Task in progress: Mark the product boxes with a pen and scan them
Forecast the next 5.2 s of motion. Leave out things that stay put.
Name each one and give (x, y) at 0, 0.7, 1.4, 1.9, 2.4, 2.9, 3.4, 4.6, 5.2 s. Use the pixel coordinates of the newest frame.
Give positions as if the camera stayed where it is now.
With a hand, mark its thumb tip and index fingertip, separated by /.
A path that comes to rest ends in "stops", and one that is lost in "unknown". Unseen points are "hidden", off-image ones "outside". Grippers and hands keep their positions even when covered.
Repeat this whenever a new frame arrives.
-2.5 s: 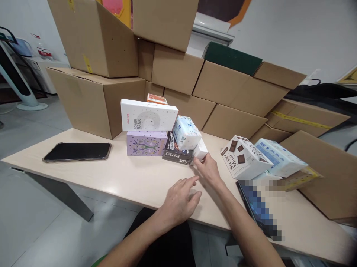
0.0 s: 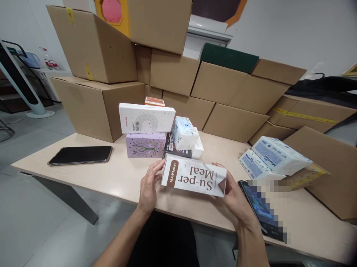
Super Meal chocolate box: (194, 176) (191, 185) (196, 178) (196, 176) (195, 176) stops
black pen: (220, 177) (220, 177) hidden hidden hidden (294, 181) (228, 156) (247, 160) (230, 160)
right hand: (209, 191)/(214, 166) (219, 189)/(210, 176) (217, 195)/(220, 175) (225, 179)/(226, 170) unknown

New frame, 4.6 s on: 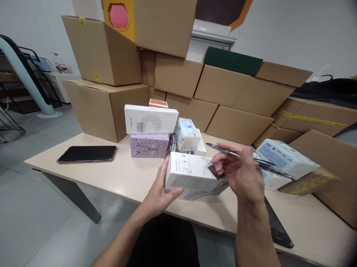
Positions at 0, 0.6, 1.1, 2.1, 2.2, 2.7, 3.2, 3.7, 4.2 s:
black pen: (248, 159) (231, 160) (230, 161) (224, 185) stops
black handheld scanner: (276, 224) (276, 224) (276, 224) (276, 224) (263, 204) (282, 217) hidden (291, 220) (268, 202)
left hand: (182, 188)/(167, 156) (182, 188)/(167, 157) (182, 188)/(168, 157) (174, 180)/(161, 157) (168, 180)/(156, 161) (177, 204)/(182, 195) (203, 173)/(231, 180) (188, 164)/(213, 165) (185, 166)/(205, 168)
right hand: (246, 145)/(219, 145) (205, 155)/(205, 165) (204, 156)/(205, 166) (237, 192)/(238, 178) (247, 203)/(267, 196) (256, 217)/(277, 213) (225, 220)/(281, 212) (202, 212)/(241, 202) (200, 206)/(236, 196)

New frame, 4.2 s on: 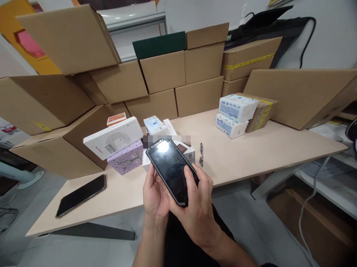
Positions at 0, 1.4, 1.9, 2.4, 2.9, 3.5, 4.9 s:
Super Meal chocolate box: (181, 151) (181, 151) (168, 159) (169, 158) (188, 118) (178, 125) (178, 125)
black handheld scanner: (172, 170) (242, 154) (239, 149) stops
blue and white tissue pack: (238, 107) (238, 107) (238, 107) (238, 107) (238, 107) (238, 107) (169, 163)
left hand: (155, 163)/(166, 157) (141, 176)/(126, 167) (161, 176)/(151, 164) (159, 177)/(150, 165) (160, 175)/(151, 165) (160, 175)/(155, 167) (147, 170)/(147, 163)
right hand: (172, 186)/(186, 167) (238, 161)/(256, 150) (223, 158)/(235, 143) (188, 160)/(189, 134) (192, 122)/(210, 108) (221, 106)/(240, 90) (187, 165)/(186, 158)

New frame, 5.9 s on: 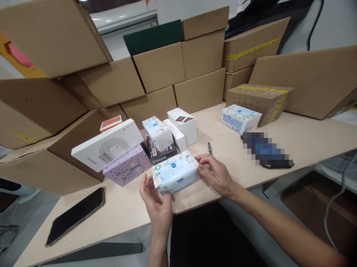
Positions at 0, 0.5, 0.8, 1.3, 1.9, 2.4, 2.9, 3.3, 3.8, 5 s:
black pen: (210, 150) (210, 150) (210, 150) (211, 156) (207, 155) (196, 141) (191, 147) (189, 149) (188, 149) (208, 137)
left hand: (169, 188)/(145, 175) (169, 189)/(159, 176) (162, 193)/(164, 189) (170, 192)/(167, 179) (172, 190)/(171, 179) (175, 187)/(175, 178) stops
right hand: (199, 167)/(199, 166) (196, 172)/(189, 160) (199, 175)/(195, 167) (217, 151)/(212, 149) (215, 150)/(212, 151) (181, 152)/(179, 154) (178, 155)/(180, 161) (177, 157)/(180, 163) (177, 157)/(180, 162) (197, 142)/(198, 145)

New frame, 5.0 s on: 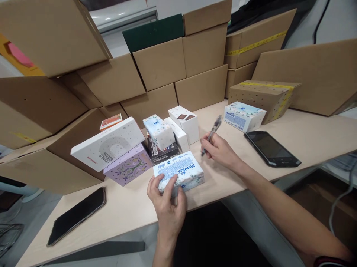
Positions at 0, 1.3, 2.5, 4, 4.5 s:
black pen: (211, 135) (207, 155) stops
black handheld scanner: (272, 149) (271, 155) (202, 213) (222, 184) (281, 152)
blue and white tissue pack: (178, 172) (178, 179) stops
left hand: (177, 188)/(177, 176) (165, 197)/(154, 191) (170, 186)/(195, 174) (164, 201)/(187, 178) (144, 194)/(135, 184)
right hand: (200, 140)/(201, 143) (264, 161)/(292, 149) (196, 227)/(218, 202) (219, 201)/(250, 179) (268, 158)/(299, 143)

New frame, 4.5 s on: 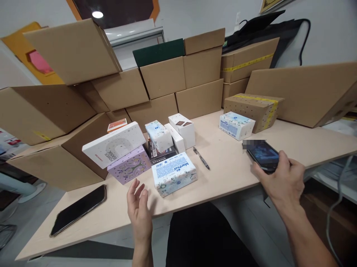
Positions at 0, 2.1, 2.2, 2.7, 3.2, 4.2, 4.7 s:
blue and white tissue pack: (174, 174) hidden (195, 125) (199, 133) stops
blue and white tissue pack: (237, 125) (237, 125) (237, 125) (229, 124) (213, 117) (173, 167) (173, 167)
left hand: (143, 189)/(135, 180) (159, 184)/(159, 178) (160, 184)/(160, 178) (164, 186)/(163, 180) (162, 183)/(160, 177) (150, 181)/(155, 177) (155, 181)/(155, 172)

